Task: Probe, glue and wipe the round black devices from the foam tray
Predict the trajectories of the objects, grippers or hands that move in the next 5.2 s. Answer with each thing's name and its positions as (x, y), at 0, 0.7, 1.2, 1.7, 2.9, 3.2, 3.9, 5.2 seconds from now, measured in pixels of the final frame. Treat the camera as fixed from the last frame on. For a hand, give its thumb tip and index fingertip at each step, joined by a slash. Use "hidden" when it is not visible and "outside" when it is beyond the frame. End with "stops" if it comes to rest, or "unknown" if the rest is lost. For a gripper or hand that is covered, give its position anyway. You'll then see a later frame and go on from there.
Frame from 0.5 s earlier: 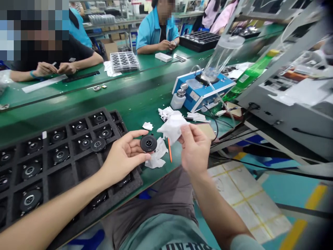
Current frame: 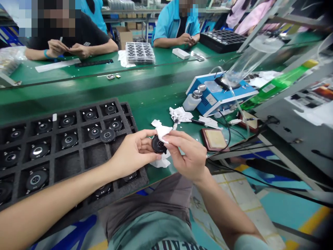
round black device: (159, 144) (153, 142) (157, 140) (155, 144) (158, 142) (157, 142) (155, 136) (146, 127)
large white cloth with black stains: (164, 133) (158, 141) (170, 131) (158, 135) (180, 135) (170, 135) (189, 134) (210, 136)
left hand: (166, 160)/(163, 136) (162, 155)/(157, 134) (163, 157)/(159, 133) (163, 157)/(162, 136) (161, 158)/(161, 135) (162, 156)/(159, 135) (163, 149)/(155, 128) (155, 137)/(144, 119)
right hand: (168, 143)/(159, 142) (168, 146)/(164, 144) (185, 127)/(180, 130) (169, 139)/(164, 139) (198, 122)/(193, 129) (183, 138)/(178, 138) (214, 115)/(207, 117) (154, 123)/(157, 124)

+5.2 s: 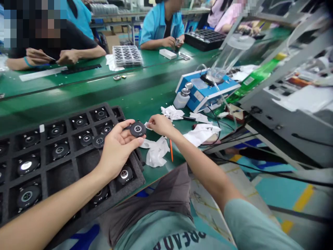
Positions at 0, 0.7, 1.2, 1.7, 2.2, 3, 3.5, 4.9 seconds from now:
round black device: (137, 129) (142, 137) (145, 139) (149, 143) (145, 140) (144, 138) (143, 137) (142, 140)
small white wipe: (148, 125) (141, 139) (154, 131) (148, 135) (159, 137) (150, 129) (183, 92) (148, 136)
left hand: (147, 139)/(135, 122) (151, 148)/(143, 128) (152, 152)/(145, 132) (153, 155)/(150, 136) (152, 152)/(146, 132) (153, 152)/(142, 136) (150, 148)/(141, 131) (150, 151)/(142, 134)
right hand: (147, 125)/(150, 125) (146, 139)/(147, 140) (157, 129)/(158, 133) (148, 134)/(148, 137) (166, 136)/(168, 139) (154, 130)/(155, 135) (186, 91)/(186, 89) (151, 135)/(151, 138)

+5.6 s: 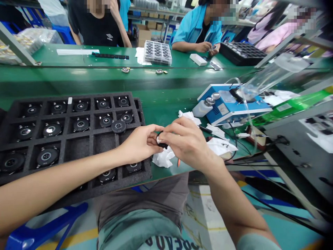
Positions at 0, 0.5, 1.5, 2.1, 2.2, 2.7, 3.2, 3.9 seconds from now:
small white wipe: (159, 139) (159, 139) (167, 142) (178, 138) (184, 137) (176, 138) (184, 128) (170, 136)
left hand: (164, 153)/(168, 135) (164, 153)/(167, 135) (166, 149)/(162, 131) (168, 150)/(163, 131) (168, 149)/(162, 129) (169, 150)/(163, 130) (170, 152)/(165, 131) (170, 156)/(168, 138)
right hand: (167, 134)/(161, 138) (165, 137)/(161, 141) (168, 139)/(166, 145) (177, 138)/(177, 143) (186, 137)/(186, 142) (178, 140)/(175, 143) (185, 127)/(184, 130) (168, 134)/(166, 137)

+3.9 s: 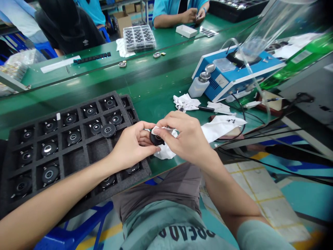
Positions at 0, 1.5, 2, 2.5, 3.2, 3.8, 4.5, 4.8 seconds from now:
round black device: (156, 138) (38, 178) (4, 228) (8, 247) hidden hidden hidden hidden
round black device: (108, 130) (108, 130) (108, 130) (108, 130) (107, 132) (101, 127) (162, 133) (162, 133)
large white cloth with black stains: (222, 128) (222, 128) (222, 128) (222, 128) (222, 128) (222, 128) (212, 128) (209, 128)
small white wipe: (158, 131) (182, 145) (179, 148) (175, 151) (179, 130) (157, 119) stops
left hand: (162, 152)/(158, 133) (53, 186)/(43, 165) (13, 236)/(5, 207) (4, 245)/outside (113, 143)/(105, 128) (107, 134)/(99, 119) (170, 147)/(163, 124) (168, 149)/(161, 125)
right hand: (156, 129)/(156, 133) (177, 137)/(181, 135) unknown

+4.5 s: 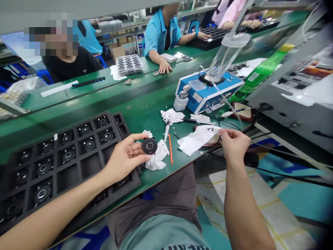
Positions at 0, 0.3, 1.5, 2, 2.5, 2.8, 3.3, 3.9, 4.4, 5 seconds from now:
round black device: (149, 146) (149, 146) (149, 147) (150, 147) (150, 147) (150, 146) (146, 141) (143, 140) (146, 142) (150, 148)
large white cloth with black stains: (198, 138) (195, 138) (176, 140) (177, 144) (177, 145) (178, 144) (170, 145) (158, 147) (164, 145) (167, 141)
left hand: (154, 158)/(149, 139) (153, 159)/(148, 139) (153, 160)/(149, 139) (151, 158)/(149, 139) (151, 158)/(149, 140) (152, 158)/(149, 138) (149, 152)/(146, 134) (145, 149)/(144, 132) (149, 155)/(145, 135) (154, 161)/(148, 140)

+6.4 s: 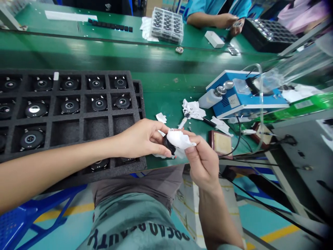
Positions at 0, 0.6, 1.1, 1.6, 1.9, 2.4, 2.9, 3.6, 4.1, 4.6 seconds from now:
round black device: (169, 144) (170, 147) (171, 134) (173, 133) (172, 133) (173, 134) (171, 134) (172, 134) (169, 128) (164, 128)
large white cloth with black stains: (180, 140) (185, 143) (198, 134) (214, 126) (196, 126) (194, 121) (182, 119) (184, 119) (183, 124) (175, 122)
left hand: (174, 157)/(175, 142) (174, 157)/(173, 150) (172, 148)/(174, 129) (174, 149)/(174, 127) (174, 147)/(175, 126) (174, 147)/(178, 127) (172, 145)/(173, 126) (173, 146)/(175, 127) (176, 140)/(170, 122) (175, 144)/(168, 123)
right hand: (187, 147)/(179, 146) (191, 145)/(186, 149) (213, 130)/(206, 129) (235, 122)/(229, 123) (206, 126)/(203, 129) (189, 125)/(189, 124) (185, 128)/(183, 127) (197, 128)/(190, 131) (193, 135)/(186, 136) (189, 129)/(179, 133)

